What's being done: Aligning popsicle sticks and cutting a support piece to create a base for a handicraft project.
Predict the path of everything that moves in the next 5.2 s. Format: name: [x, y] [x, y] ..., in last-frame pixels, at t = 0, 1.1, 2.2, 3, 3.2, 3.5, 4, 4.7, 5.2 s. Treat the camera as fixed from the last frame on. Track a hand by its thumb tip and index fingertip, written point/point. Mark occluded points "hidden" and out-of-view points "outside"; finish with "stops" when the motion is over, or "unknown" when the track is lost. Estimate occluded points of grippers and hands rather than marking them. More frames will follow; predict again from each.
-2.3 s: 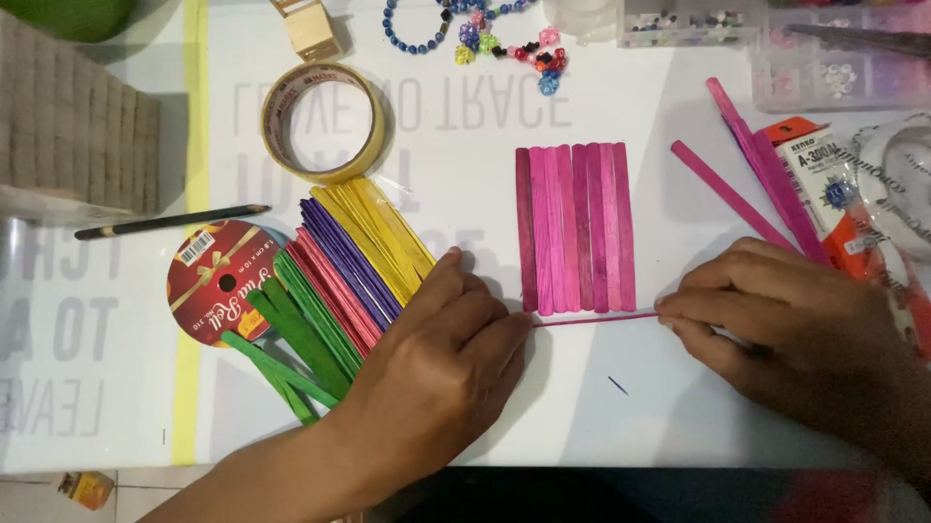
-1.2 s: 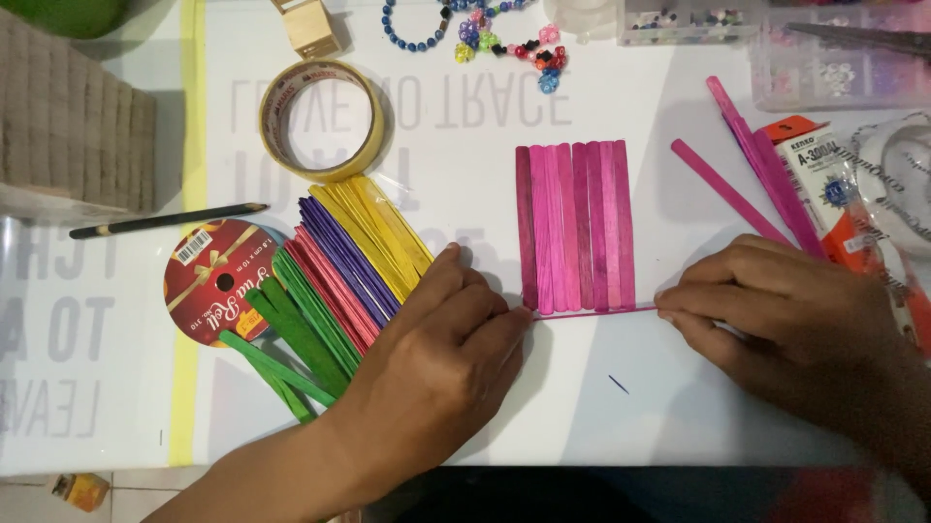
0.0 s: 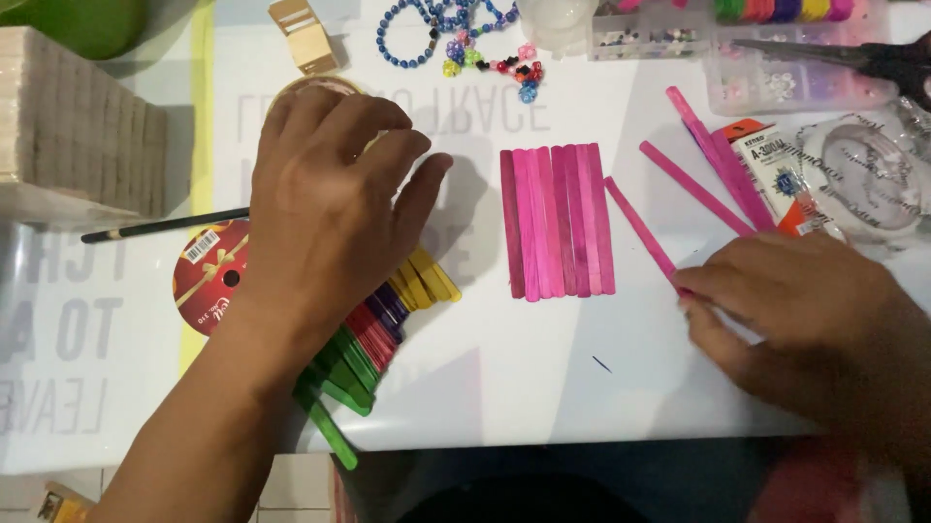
pink popsicle stick: [647, 240] [622, 220] [617, 220] stops
pink popsicle stick: [700, 192] [700, 192] [700, 192] [700, 192] [700, 192] [700, 192] [709, 179] [707, 188] [722, 184]
left hand: [441, 144]/[412, 152] [439, 138]/[418, 152] [443, 144]/[422, 156] [445, 149]/[419, 165] [445, 150]/[419, 166] [444, 146]/[423, 156] [446, 149]/[422, 158] [455, 160]/[433, 165] [453, 161]/[428, 164]
right hand: [690, 297]/[678, 284] [642, 255]/[630, 221] [631, 253]/[626, 220] [630, 250]/[624, 220] [630, 249]/[624, 222] [746, 183]/[731, 160] [733, 228]/[743, 201] [724, 228]/[729, 209] [734, 218]/[745, 210]

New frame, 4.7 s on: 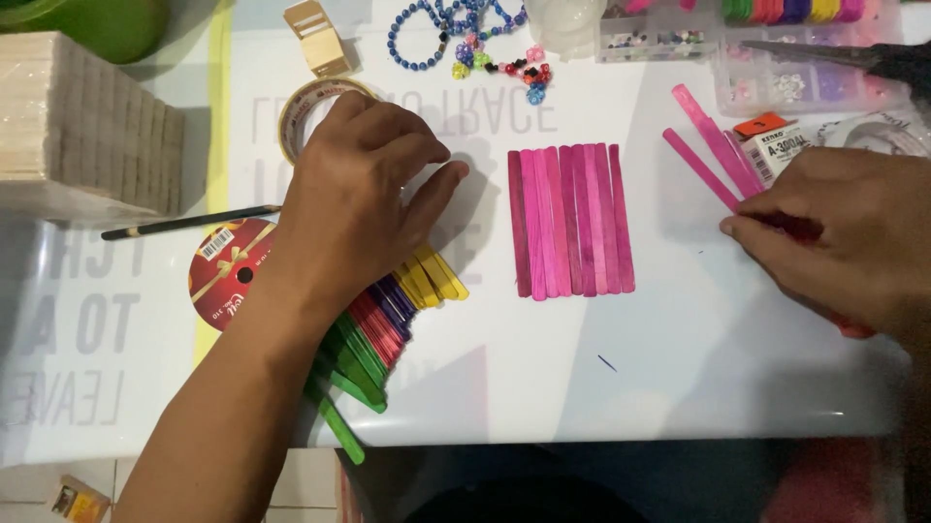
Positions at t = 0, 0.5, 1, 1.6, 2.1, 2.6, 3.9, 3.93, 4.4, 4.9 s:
pink popsicle stick: [716, 186] [731, 183] [713, 198] [693, 206] [603, 149] [586, 147] [685, 218] [685, 218] [665, 218] [643, 220]
left hand: [465, 157]/[444, 162] [463, 159]/[439, 161] [462, 160]/[439, 168] [484, 171]/[483, 154] [546, 134]/[527, 154] [470, 145]/[489, 132] [452, 135]/[423, 155] [455, 138]/[431, 153] [456, 141]/[426, 168] [462, 146]/[440, 164]
right hand: [733, 227]/[738, 208] [743, 217]/[754, 210] [730, 236]/[734, 235] [734, 221]/[748, 229] [665, 149]/[660, 150] [651, 138]/[640, 133] [744, 223]/[737, 187] [738, 224]/[727, 178] [679, 228]/[672, 173] [655, 225]/[652, 177]

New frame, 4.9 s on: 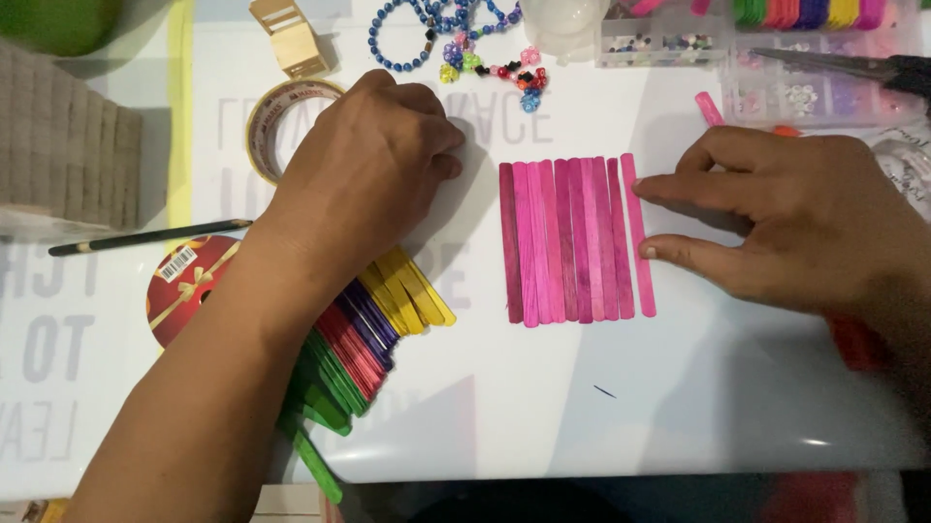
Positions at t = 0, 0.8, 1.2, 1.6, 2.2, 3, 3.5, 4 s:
pink popsicle stick: [708, 109] [708, 109] [708, 109] [708, 109] [708, 109] [708, 109] [705, 169] [733, 160]
pink popsicle stick: hidden hidden hidden hidden hidden [769, 217] [752, 231] [800, 277]
left hand: [446, 154]/[422, 174] [445, 158]/[438, 162] [444, 156]/[429, 167] [444, 156]/[427, 169] [449, 161]/[434, 162] [445, 158]/[433, 164] stops
right hand: [651, 242]/[649, 191] [646, 243]/[643, 191] [645, 242]/[640, 189] [645, 241]/[642, 190] [644, 242]/[642, 193] [807, 124]/[803, 74] [714, 215]/[718, 149] [726, 170]/[739, 159]

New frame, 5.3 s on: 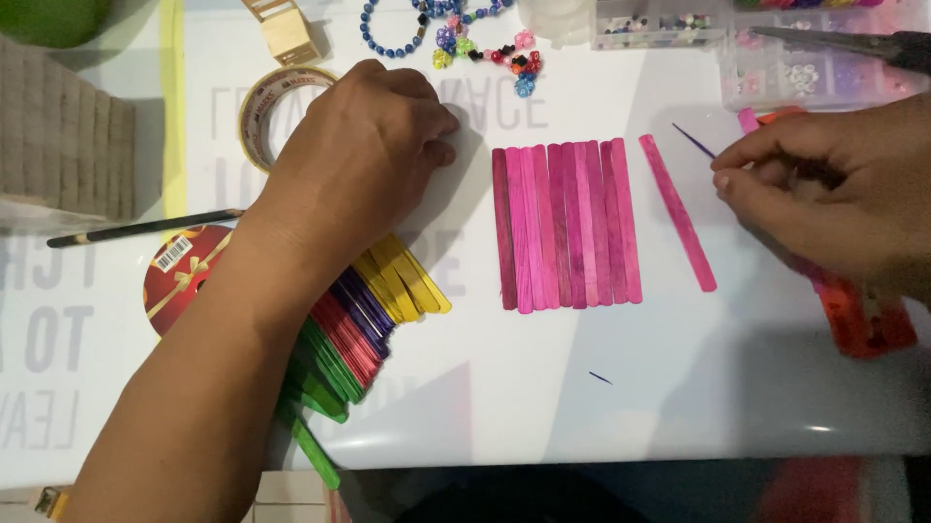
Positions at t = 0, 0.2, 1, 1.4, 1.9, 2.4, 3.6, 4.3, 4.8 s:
pink popsicle stick: [678, 214] [674, 214] [656, 224] [650, 222] stops
pink popsicle stick: hidden hidden hidden hidden hidden hidden [771, 179] [746, 176] [738, 166]
pink popsicle stick: [802, 260] [802, 260] [802, 260] [802, 260] [802, 260] [802, 260] [802, 260] [749, 189] [720, 183]
left hand: [436, 145]/[429, 151] [438, 146]/[425, 154] [437, 146]/[432, 146] [438, 145]/[420, 155] [439, 145]/[419, 157] [437, 145]/[424, 153] [440, 144]/[433, 146] outside/[343, 53] unknown
right hand: [718, 174]/[712, 168] [709, 235]/[677, 179] [666, 235]/[662, 175] [667, 234]/[658, 169] [662, 234]/[652, 170] [662, 233]/[648, 170] [755, 226]/[814, 176] [766, 204]/[769, 226] [740, 202]/[757, 211]

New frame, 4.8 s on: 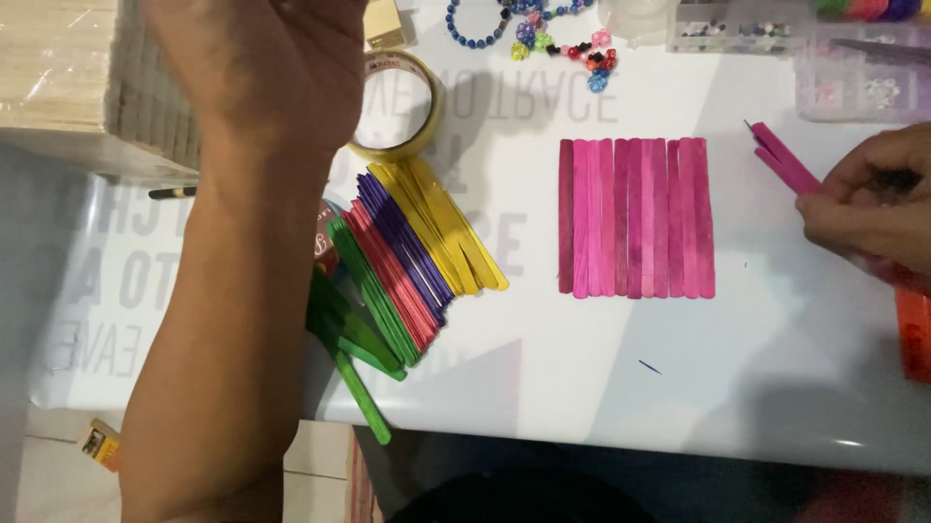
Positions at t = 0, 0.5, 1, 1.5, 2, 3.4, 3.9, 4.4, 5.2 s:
pink popsicle stick: [803, 177] [837, 151] [703, 186] [692, 127] [664, 124] [644, 139] [827, 132] [758, 217] [738, 218]
pink popsicle stick: [797, 182] [773, 152] stops
right hand: [803, 213]/[819, 223] [828, 169]/[840, 169] [765, 195]/[756, 168] [774, 144]/[759, 129] [749, 115]/[747, 111] [728, 131]/[713, 132] [903, 195]/outside [812, 269]/[800, 254] [755, 240]/[747, 193]

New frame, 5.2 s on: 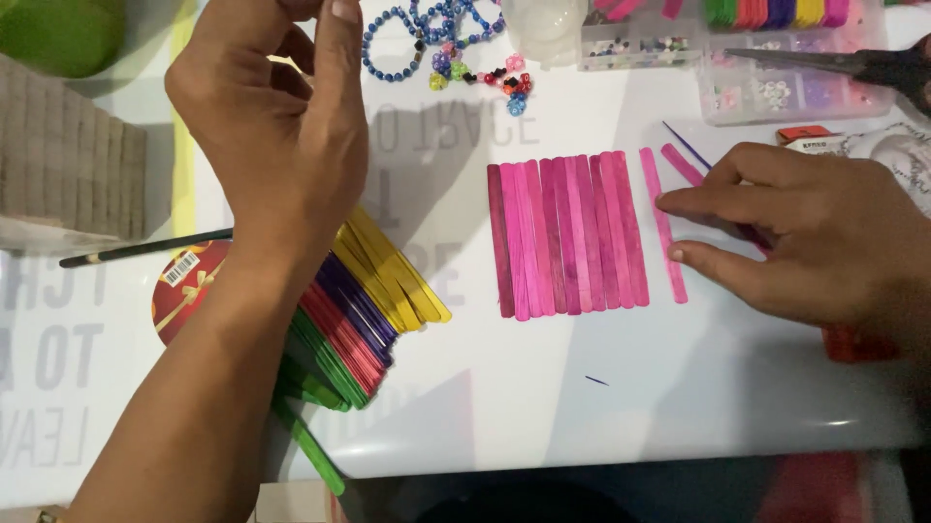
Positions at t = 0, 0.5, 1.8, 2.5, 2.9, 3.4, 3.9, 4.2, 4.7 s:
pink popsicle stick: [663, 225] [655, 226] [649, 226] stops
left hand: outside/[348, 31] outside/[284, 58] outside/[275, 80] outside/[282, 80] outside/[284, 79] outside/[281, 82] outside/[296, 80] outside/[304, 96] [356, 4]/[321, 94]
right hand: [681, 245]/[667, 201] [677, 249]/[659, 204] [672, 252]/[657, 201] [667, 254]/[653, 201] [667, 253]/[652, 199] [667, 252]/[652, 202] [665, 253]/[651, 203] [662, 252]/[651, 202] [762, 210]/[765, 195]

